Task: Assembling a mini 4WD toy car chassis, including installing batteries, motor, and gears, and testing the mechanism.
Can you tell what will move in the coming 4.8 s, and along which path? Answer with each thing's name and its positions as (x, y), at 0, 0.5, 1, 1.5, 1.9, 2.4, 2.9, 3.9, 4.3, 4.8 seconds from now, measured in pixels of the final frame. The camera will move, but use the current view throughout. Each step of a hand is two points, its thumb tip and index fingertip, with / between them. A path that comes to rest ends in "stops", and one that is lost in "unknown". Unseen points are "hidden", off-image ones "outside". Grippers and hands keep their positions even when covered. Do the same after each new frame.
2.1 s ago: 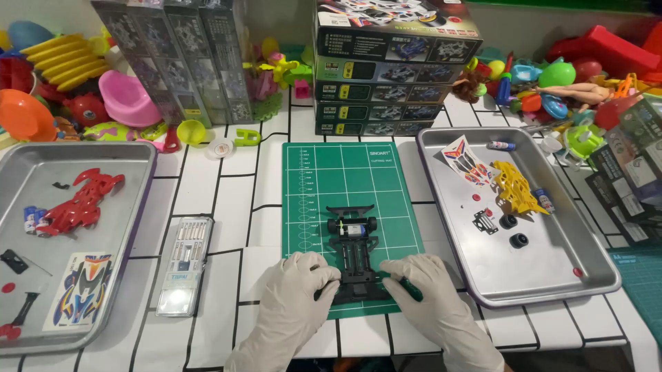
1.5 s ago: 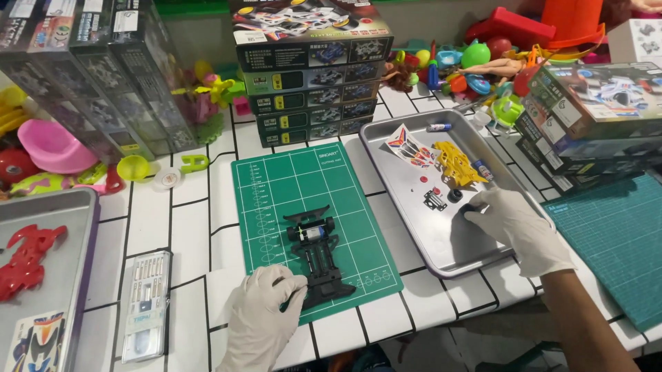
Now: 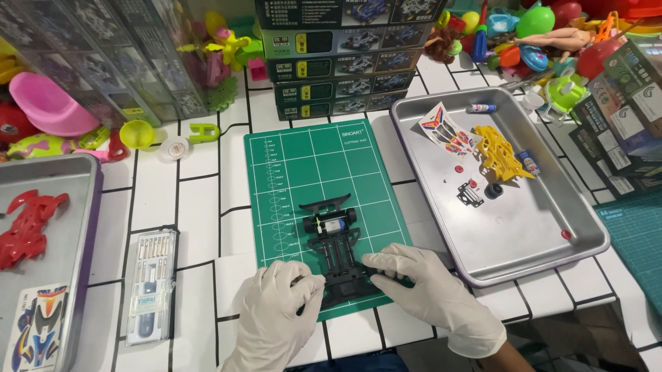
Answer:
black toy wheel: (370, 271) (370, 272) (371, 265) (369, 265) (371, 264) (377, 254) (378, 245) (375, 246) stops
left hand: (319, 284)/(316, 288) (317, 285)/(312, 293) (316, 279)/(318, 283) (313, 284)/(315, 301) (316, 282)/(319, 287) (324, 281)/(330, 292) (319, 296)/(336, 278) (349, 285)/(343, 271) (342, 274)/(337, 279) (345, 283)/(339, 276)
right hand: (372, 279)/(359, 262) (373, 279)/(357, 261) (378, 274)/(367, 255) (376, 273)/(367, 255) (377, 274)/(369, 255) (354, 307)/(376, 243) (342, 293)/(380, 228) (360, 313)/(376, 227) (352, 303)/(375, 230) (361, 307)/(370, 237)

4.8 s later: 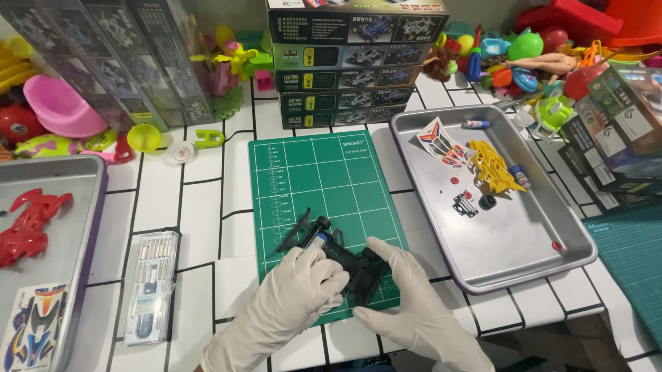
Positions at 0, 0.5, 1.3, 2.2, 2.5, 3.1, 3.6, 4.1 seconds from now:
black toy car chassis: (338, 256) (337, 259) (335, 257) (335, 256) (336, 257) (347, 268) (343, 270) (331, 260)
black toy wheel: (487, 202) (487, 202) (487, 202) (487, 202) (487, 202) (492, 205) (488, 201) (539, 252)
left hand: (343, 286)/(337, 280) (334, 282)/(338, 284) (323, 280)/(340, 281) (322, 279)/(340, 281) (316, 278)/(337, 283) (341, 301)/(340, 271) (334, 288)/(366, 245) (353, 268)/(325, 232)
right hand: (359, 309)/(369, 242) (348, 305)/(369, 238) (348, 303)/(368, 247) (347, 302)/(364, 254) (343, 314)/(366, 248) (499, 215)/(483, 196) (485, 206)/(490, 196) (528, 269)/(532, 245)

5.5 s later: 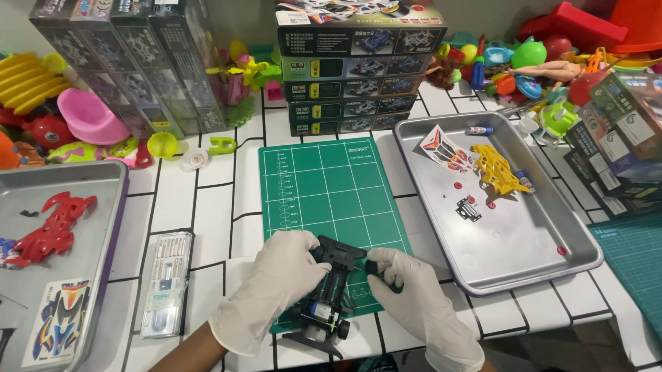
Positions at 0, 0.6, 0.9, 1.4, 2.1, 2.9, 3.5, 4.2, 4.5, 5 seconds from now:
black toy car chassis: (329, 291) (326, 284) (327, 284) (329, 283) (336, 281) (351, 280) (358, 274) (366, 283) (368, 283) (370, 278)
black toy wheel: (314, 251) (311, 247) (311, 248) (311, 248) (311, 247) (312, 260) (321, 274) (333, 290) (335, 290) (342, 290)
black toy wheel: (371, 267) (365, 260) (363, 257) (364, 257) (362, 248) (362, 241) (358, 239) (350, 242) (352, 239) (361, 238)
left hand: (326, 268)/(322, 263) (313, 259)/(314, 242) (313, 261)/(315, 244) (317, 259)/(314, 243) (304, 261)/(314, 248) (314, 272)/(312, 259) (323, 286)/(320, 242) (331, 294)/(314, 277) (328, 297)/(319, 283) (341, 301)/(337, 247)
right hand: (375, 281)/(367, 260) (366, 271)/(363, 249) (364, 269)/(361, 246) (364, 270)/(360, 248) (364, 261)/(361, 240) (366, 251)/(360, 238) (342, 291)/(343, 241) (362, 245)/(353, 238) (361, 244)/(354, 237) (368, 243)/(360, 232)

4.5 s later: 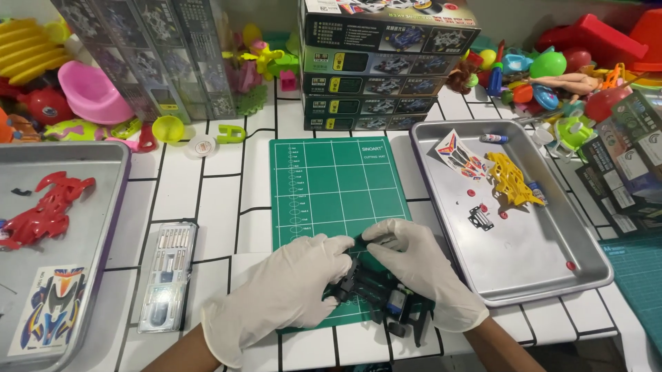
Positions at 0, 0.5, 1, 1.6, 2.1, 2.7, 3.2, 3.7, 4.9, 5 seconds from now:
black toy car chassis: (376, 289) (379, 284) (379, 284) (370, 291) (368, 296) (362, 297) (341, 275) (348, 281) (342, 291) (341, 291)
black toy wheel: (342, 295) (349, 295) (348, 297) (345, 310) (344, 318) (340, 318) (322, 300) (322, 305) (318, 322) (318, 322)
black toy wheel: (361, 242) (371, 242) (367, 243) (359, 250) (352, 256) (346, 256) (319, 247) (319, 244) (312, 258) (312, 259)
left hand: (334, 301)/(326, 287) (346, 306)/(346, 250) (349, 301)/(344, 255) (347, 313)/(340, 249) (348, 321)/(334, 257) (342, 323)/(327, 258) (322, 304)/(310, 243) (328, 310)/(307, 248) (320, 318)/(299, 260) (320, 318)/(298, 259)
right hand: (371, 248)/(364, 240) (379, 248)/(370, 236) (375, 251)/(366, 237) (362, 258)/(352, 247) (360, 263)/(348, 253) (353, 264)/(341, 252) (336, 299)/(324, 253) (332, 239)/(313, 226) (321, 264)/(310, 256) (320, 264)/(309, 255)

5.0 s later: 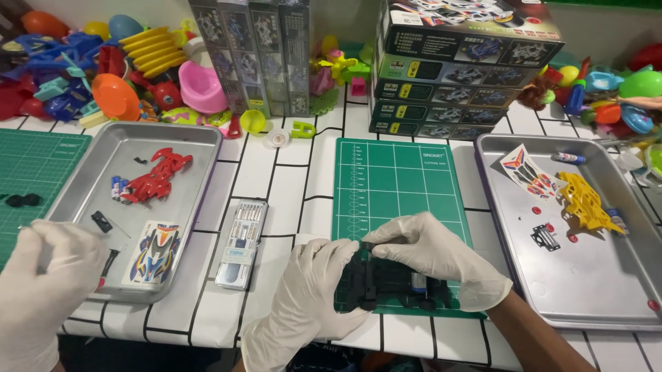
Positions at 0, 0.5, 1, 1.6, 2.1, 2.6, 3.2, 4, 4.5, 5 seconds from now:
black toy car chassis: (391, 279) (389, 274) (388, 267) (385, 264) (379, 266) stops
black toy wheel: (367, 304) (369, 293) (371, 289) (370, 286) stops
black toy wheel: (367, 246) (374, 236) (373, 234) (370, 232) (367, 233) (368, 231) (367, 234) (366, 236) stops
left hand: (369, 301)/(355, 244) (366, 298)/(356, 239) (369, 295)/(355, 235) (369, 298)/(356, 232) (370, 290)/(359, 231) stops
right hand: (374, 251)/(364, 243) (383, 279)/(367, 238) (379, 299)/(371, 236) (376, 298)/(367, 235) (364, 293)/(362, 236) stops

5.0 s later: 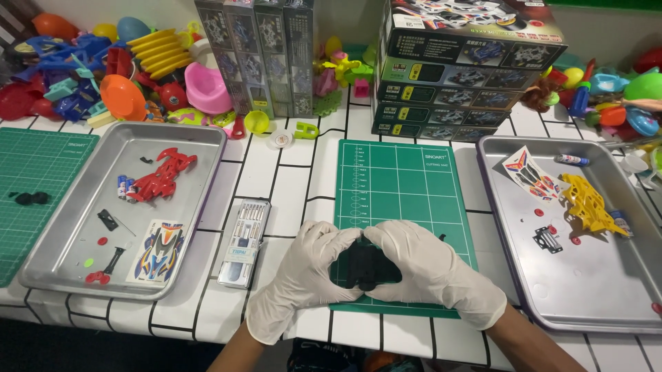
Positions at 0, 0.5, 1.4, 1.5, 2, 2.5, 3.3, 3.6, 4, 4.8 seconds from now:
black toy car chassis: (381, 265) (380, 264) (380, 260) (381, 259) (385, 252) (375, 219) (384, 253) stops
black toy wheel: (366, 285) (366, 284) (366, 282) (367, 280) (369, 273) (369, 252) (375, 273) stops
black toy wheel: (365, 239) (365, 239) (365, 235) (365, 234) (365, 229) (348, 220) hidden hidden hidden hidden
left hand: (367, 285)/(361, 232) (369, 284)/(361, 231) (365, 300)/(358, 223) (363, 298)/(357, 221) (354, 256)/(360, 241) (355, 246)/(355, 232) (354, 261)/(363, 251) (354, 268)/(364, 256) (345, 266)/(354, 260) (350, 261)/(360, 255)
right hand: (367, 289)/(366, 232) (366, 288)/(363, 233) (365, 279)/(364, 227) (366, 278)/(365, 227) (367, 276)/(365, 217) (370, 262)/(381, 222) (367, 275)/(366, 229) (364, 275)/(367, 234) (360, 270)/(363, 230) (363, 289)/(364, 220)

